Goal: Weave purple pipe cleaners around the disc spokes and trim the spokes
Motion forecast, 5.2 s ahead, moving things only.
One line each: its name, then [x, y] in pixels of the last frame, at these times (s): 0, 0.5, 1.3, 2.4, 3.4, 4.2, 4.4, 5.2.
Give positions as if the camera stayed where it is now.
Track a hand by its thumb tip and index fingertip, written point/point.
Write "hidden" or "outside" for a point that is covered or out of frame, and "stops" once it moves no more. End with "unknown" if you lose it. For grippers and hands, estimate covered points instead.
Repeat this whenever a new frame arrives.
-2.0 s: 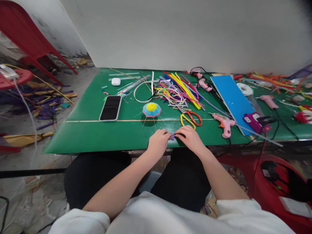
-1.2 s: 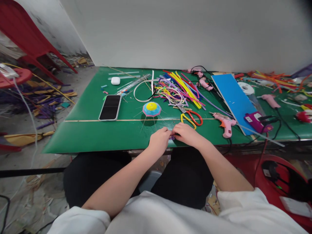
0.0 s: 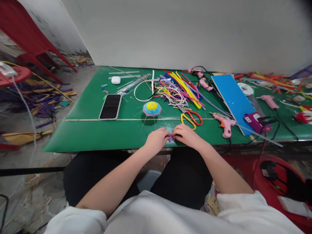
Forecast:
purple pipe cleaner: [171, 138] [170, 139] [172, 140] [170, 139] [168, 139] [169, 142] [168, 142] [167, 144]
left hand: [169, 137]/[170, 138] [168, 137]/[170, 135] [173, 140]/[169, 131] [173, 142]/[168, 133] [169, 139]/[165, 132] [170, 141]/[167, 131] [170, 142]/[168, 130] [169, 146]/[168, 134]
right hand: [173, 137]/[172, 138] [174, 139]/[173, 138] [176, 141]/[174, 141] [176, 140]/[175, 141] [173, 141]/[170, 138] [174, 143]/[169, 139] [175, 142]/[168, 137] [172, 145]/[167, 143]

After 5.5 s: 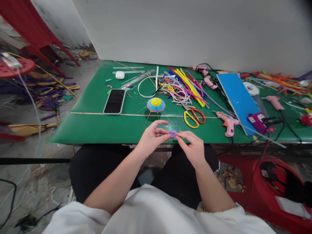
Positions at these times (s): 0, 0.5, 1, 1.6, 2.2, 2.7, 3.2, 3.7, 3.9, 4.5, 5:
purple pipe cleaner: [173, 135] [172, 132] [170, 132] [169, 137] [171, 139] [167, 138] [167, 137] [168, 138] [167, 137] [164, 129] [162, 121]
left hand: [172, 135]/[168, 124] [170, 134]/[169, 132] [170, 137]/[168, 132] [169, 137]/[166, 134] [171, 138]/[169, 135] [168, 137]/[165, 129] [169, 138]/[166, 131] [170, 138]/[167, 135] [170, 137]/[167, 134] [167, 133]/[164, 127] [161, 125]/[162, 120]
right hand: [178, 138]/[174, 135] [173, 136]/[171, 135] [174, 133]/[172, 131] [174, 139]/[170, 138] [175, 139]/[173, 138] [173, 139]/[168, 137] [172, 138]/[168, 135] [169, 135]/[169, 136] [169, 134]/[168, 136] [167, 129]/[166, 129] [163, 123]/[161, 123]

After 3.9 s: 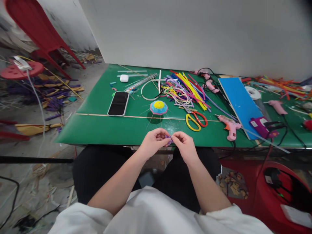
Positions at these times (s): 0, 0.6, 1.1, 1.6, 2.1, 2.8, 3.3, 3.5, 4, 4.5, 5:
purple pipe cleaner: [170, 140] [167, 131] [165, 124] [162, 106] [161, 108] [151, 113] [150, 110] [150, 109] [152, 112] stops
left hand: [173, 140]/[170, 136] [169, 135]/[166, 129] [164, 128]/[165, 123] [143, 107]/[145, 106] [147, 109]/[148, 108] [146, 117]/[150, 117] [150, 113]/[148, 104] [150, 114]/[148, 104] [151, 117]/[153, 108] [153, 114]/[153, 110] [152, 114]/[152, 112]
right hand: [172, 137]/[171, 138] [169, 132]/[168, 131] [166, 125]/[164, 125] [164, 105]/[164, 107] [163, 106]/[164, 109] [153, 115]/[152, 111] [156, 113]/[152, 110] [155, 115]/[150, 109] [157, 114]/[153, 112] stops

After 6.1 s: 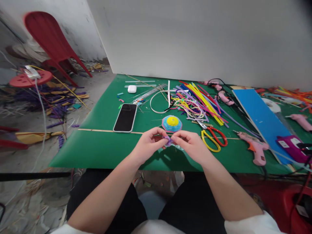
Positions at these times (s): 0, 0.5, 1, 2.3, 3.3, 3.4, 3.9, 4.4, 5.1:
purple pipe cleaner: [169, 141] [167, 139] [169, 140] [169, 135] [169, 136] [169, 136] [167, 137] [169, 138] [167, 135]
left hand: [169, 140]/[167, 138] [166, 134]/[165, 137] [167, 140]/[168, 140] [166, 140]/[168, 129] [166, 142]/[168, 135] [167, 136]/[167, 132] [171, 143]/[170, 143] [172, 143]/[170, 145] [168, 140]/[166, 142]
right hand: [172, 139]/[170, 142] [174, 143]/[169, 141] [172, 142]/[170, 141] [173, 141]/[168, 133] [175, 139]/[168, 135] [176, 139]/[170, 136] [174, 142]/[169, 136] [176, 138]/[172, 138] [176, 139]/[174, 139]

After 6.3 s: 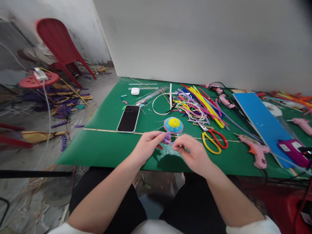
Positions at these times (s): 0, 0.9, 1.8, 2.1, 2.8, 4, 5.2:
purple pipe cleaner: [167, 138] [171, 137] [163, 135] [174, 141] [174, 147] [189, 140] [199, 142]
left hand: [167, 135]/[171, 139] [173, 142]/[173, 136] [160, 128]/[162, 128] [170, 142]/[169, 142] [169, 151]/[165, 150] [172, 154]/[177, 155] [182, 149]/[178, 150]
right hand: [175, 148]/[172, 150] [184, 134]/[183, 135] [177, 151]/[175, 154] [192, 133]/[191, 134] [191, 133]/[190, 135] [214, 125]/[213, 124] [230, 121]/[226, 121]

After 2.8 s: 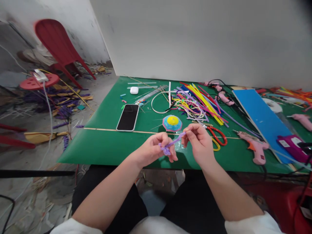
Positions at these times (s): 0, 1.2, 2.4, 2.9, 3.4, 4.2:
purple pipe cleaner: [172, 144] [187, 137] [197, 139] [195, 129] [174, 145] [177, 143]
left hand: [166, 148]/[163, 147] [171, 151]/[175, 153] [180, 146]/[177, 148] [176, 142]/[172, 144] [173, 142]/[175, 142] [175, 147]/[174, 153]
right hand: [188, 130]/[187, 132] [211, 121]/[210, 121] [226, 117]/[223, 118] [235, 122]/[245, 109] [180, 149]/[176, 147] [185, 148]/[183, 150]

